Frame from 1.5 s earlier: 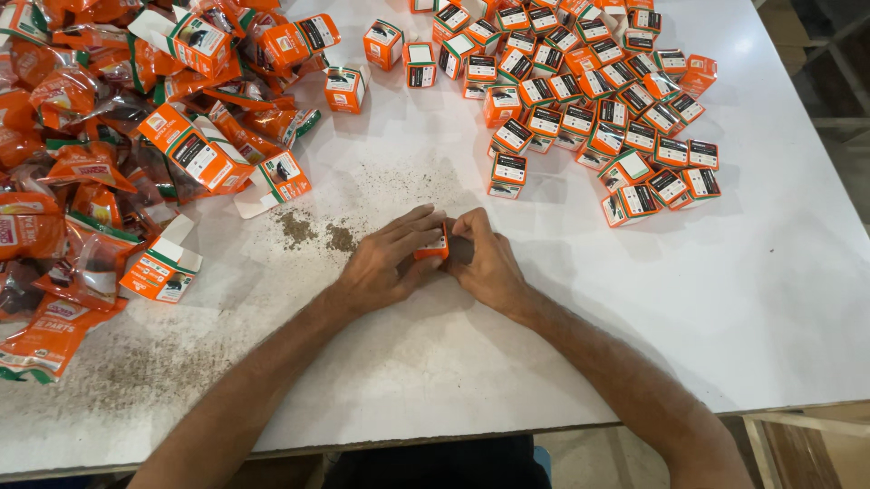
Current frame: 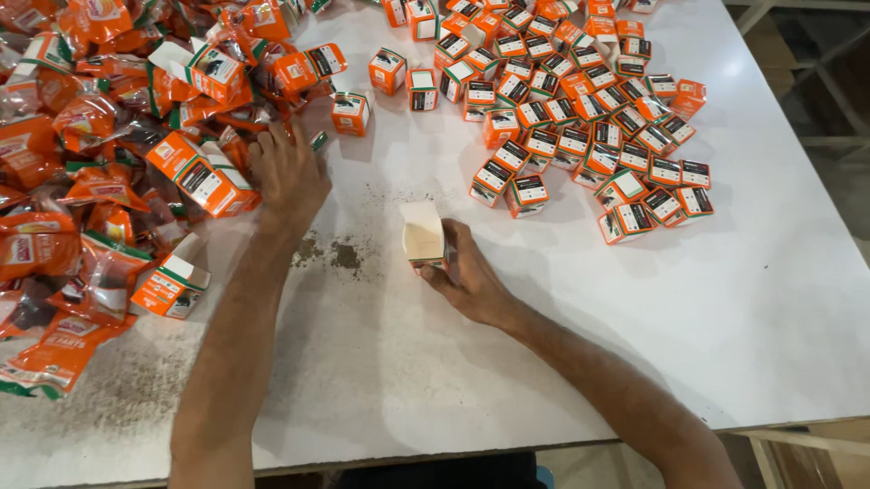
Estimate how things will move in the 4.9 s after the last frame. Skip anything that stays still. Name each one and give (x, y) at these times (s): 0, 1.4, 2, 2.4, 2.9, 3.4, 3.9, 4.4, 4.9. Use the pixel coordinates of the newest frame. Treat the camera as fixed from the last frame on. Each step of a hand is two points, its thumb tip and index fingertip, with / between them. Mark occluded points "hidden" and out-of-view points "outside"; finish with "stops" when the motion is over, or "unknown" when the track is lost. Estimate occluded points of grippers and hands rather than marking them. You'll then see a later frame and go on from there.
small orange carton: (424, 244) (423, 242) (421, 251) (416, 254) (424, 253) (429, 250) (432, 247) (496, 188) (495, 193)
small orange carton: (219, 189) (219, 189) (219, 189) (219, 189) (219, 189) (219, 189) (219, 189) (231, 240) (439, 276)
small orange carton: (177, 156) (177, 156) (177, 156) (177, 156) (177, 156) (177, 156) (177, 156) (186, 225) (396, 279)
orange plastic parts pouch: (290, 143) (421, 238) (417, 247) (412, 249) hidden hidden hidden hidden hidden
left hand: (324, 158)/(299, 122) (433, 262)/(435, 246) (427, 244)/(408, 240) (404, 248)/(415, 247) (419, 267)/(429, 235) (423, 270)/(427, 256) (416, 277)/(421, 266) (258, 248)/(217, 205) (396, 297)/(405, 247)
right hand: (423, 270)/(435, 223) (430, 280)/(432, 230) (427, 281)/(438, 228) (436, 275)/(427, 234) (436, 278)/(441, 243) (434, 277)/(446, 238) (437, 273)/(433, 215) (440, 248)/(449, 199) (446, 276)/(424, 253)

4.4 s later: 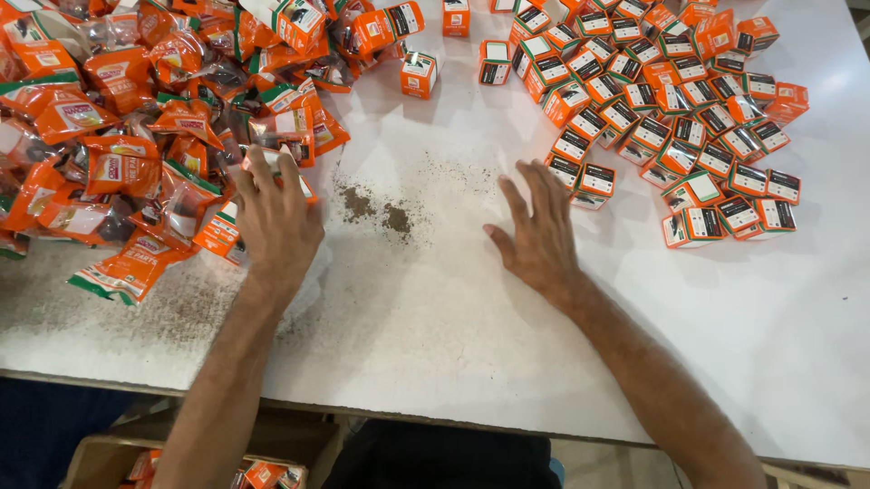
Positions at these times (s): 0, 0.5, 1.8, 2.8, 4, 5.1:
small orange carton: (292, 190) (489, 254) (485, 226) (486, 245) (468, 235) (468, 233)
small orange carton: (254, 170) (449, 249) (245, 103) stops
orange plastic parts pouch: (283, 133) (283, 133) (421, 200) (484, 244) (462, 231) hidden
left hand: (315, 202)/(284, 155) (442, 269)/(458, 221) (421, 219)/(417, 184) (472, 258)/(487, 226) (462, 230)/(464, 224) (467, 254)/(473, 235)
right hand: (490, 228)/(508, 178) (493, 256)/(473, 230) (473, 248)/(479, 212) (469, 269)/(479, 219) (469, 267)/(475, 219) (467, 262)/(493, 213)

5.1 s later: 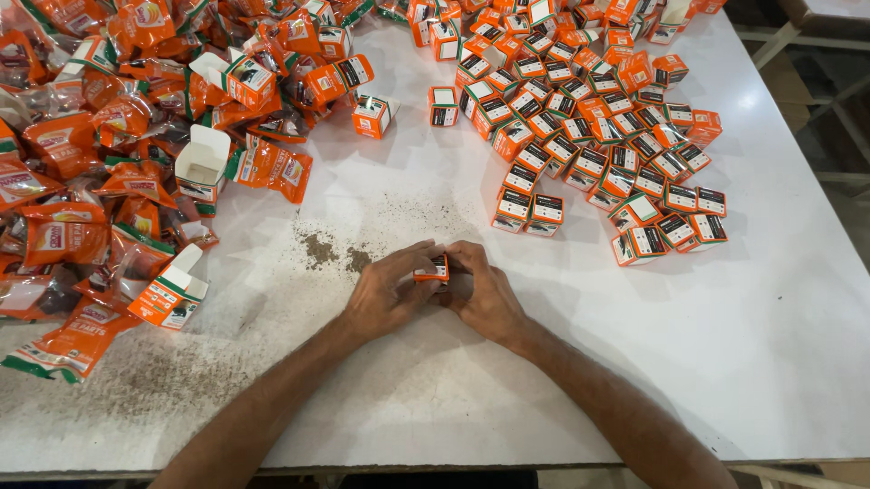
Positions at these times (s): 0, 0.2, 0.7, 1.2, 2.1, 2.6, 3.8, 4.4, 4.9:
small orange carton: (431, 269) (436, 273) (460, 236) (486, 225) (533, 205) stops
small orange carton: (201, 171) (201, 171) (201, 171) (302, 213) (432, 268) (439, 265) (430, 264) (430, 265) (437, 272)
small orange carton: (545, 215) (545, 215) (545, 215) (565, 220) stops
orange plastic parts pouch: (272, 167) (272, 167) (272, 167) (272, 167) (272, 173) (412, 258) (423, 258) hidden hidden
left hand: (433, 289)/(436, 270) (431, 301)/(434, 283) (414, 278)/(424, 255) (254, 172)/(223, 122) (292, 199)/(297, 167) (402, 260)/(399, 249) (425, 251)/(418, 253) (420, 256)/(425, 244) (428, 278)/(430, 266)
right hand: (434, 297)/(454, 247) (435, 298)/(450, 249) (460, 262)/(460, 218) (469, 243)/(477, 200) (429, 286)/(440, 238) (434, 293)/(438, 256) (434, 288)/(442, 245) (433, 291)/(440, 261) (436, 290)/(441, 266)

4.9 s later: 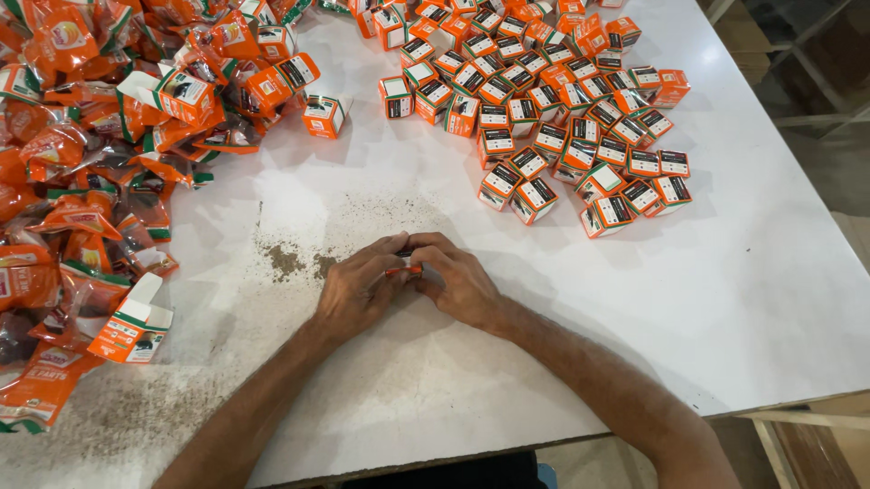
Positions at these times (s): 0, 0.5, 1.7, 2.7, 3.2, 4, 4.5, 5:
small orange carton: (406, 268) (407, 268) (462, 141) stops
small orange carton: (324, 117) (324, 117) (444, 216) (381, 276) (369, 275) (349, 274) (367, 267) (379, 269)
orange plastic parts pouch: hidden hidden hidden (342, 282) (346, 279) (352, 274) (366, 266) hidden
left hand: (402, 274)/(402, 261) (402, 282)/(400, 269) (377, 221)/(379, 184) (355, 285)/(346, 254) unknown
right hand: (411, 285)/(412, 261) (411, 288)/(407, 267) (424, 241)/(437, 195) (376, 302)/(373, 261) (363, 277)/(355, 253) (368, 305)/(371, 248) (383, 291)/(374, 261) (392, 284)/(395, 249)

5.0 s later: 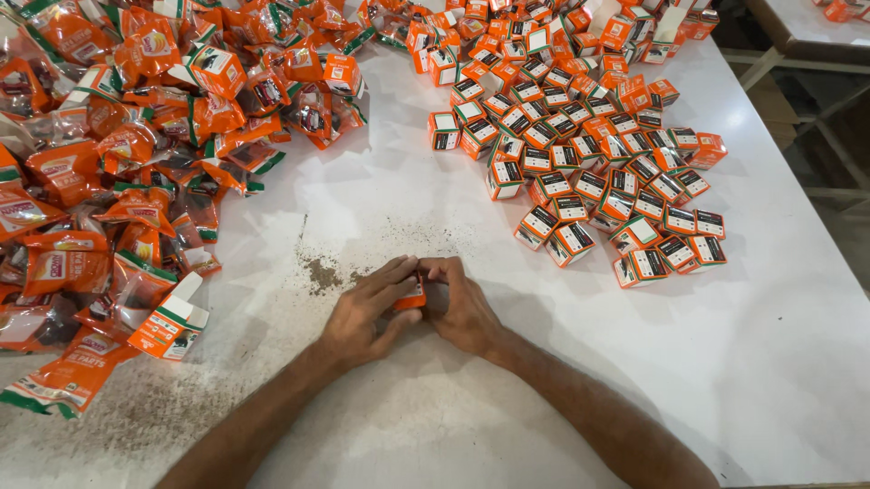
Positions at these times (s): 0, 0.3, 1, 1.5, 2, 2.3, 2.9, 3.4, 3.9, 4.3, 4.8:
small orange carton: (411, 292) (409, 284) (511, 206) (525, 197) stops
small orange carton: (217, 71) (217, 71) (217, 71) (220, 73) (438, 261) (434, 261) (427, 265) (427, 270) (423, 263) (419, 269) (429, 267)
orange plastic parts pouch: (247, 159) (247, 159) (247, 159) (247, 159) (247, 159) (239, 168) (370, 244) (428, 271) (420, 261) (418, 266) hidden
left hand: (411, 307)/(414, 279) (409, 299)/(408, 286) (389, 295)/(388, 270) (251, 77)/(192, 30) (377, 261)/(395, 218) (246, 197)/(235, 157) (368, 271)/(372, 238) (429, 275)/(430, 258) (421, 251)/(416, 251) (407, 255)/(413, 252) (430, 280)/(433, 257)
right hand: (419, 308)/(428, 274) (418, 308)/(432, 273) (475, 245)/(491, 201) (434, 281)/(436, 235) (437, 280)/(441, 231) (428, 277)/(436, 238) (429, 290)/(429, 253) (430, 294)/(430, 253) (430, 292)/(442, 240) (429, 291)/(425, 254) (435, 287)/(446, 254)

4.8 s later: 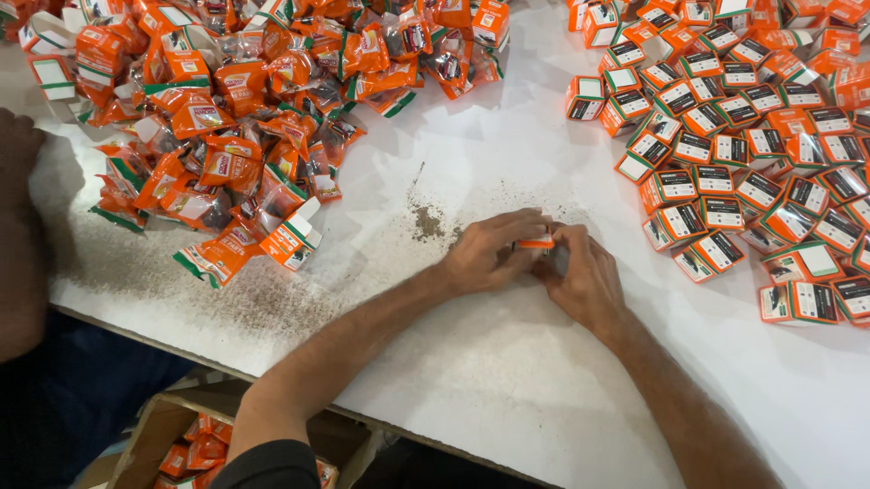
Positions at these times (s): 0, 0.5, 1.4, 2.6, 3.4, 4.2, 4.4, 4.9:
small orange carton: (537, 242) (539, 241) (632, 183) stops
small orange carton: (292, 240) (292, 240) (292, 238) (536, 268) (542, 240) (525, 247) stops
orange plastic parts pouch: (276, 198) (276, 198) (276, 198) (531, 255) (545, 256) (525, 244) stops
left hand: (533, 255)/(543, 233) (532, 249)/(530, 241) (324, 252)/(298, 217) (511, 265)/(531, 248) (536, 268)/(538, 245) (520, 245)/(511, 231) stops
right hand: (534, 264)/(556, 233) (533, 264)/(563, 230) (509, 268)/(532, 214) (521, 278)/(529, 241) (524, 278)/(540, 235) (520, 280)/(541, 233) (521, 278)/(544, 230) (523, 277)/(546, 225)

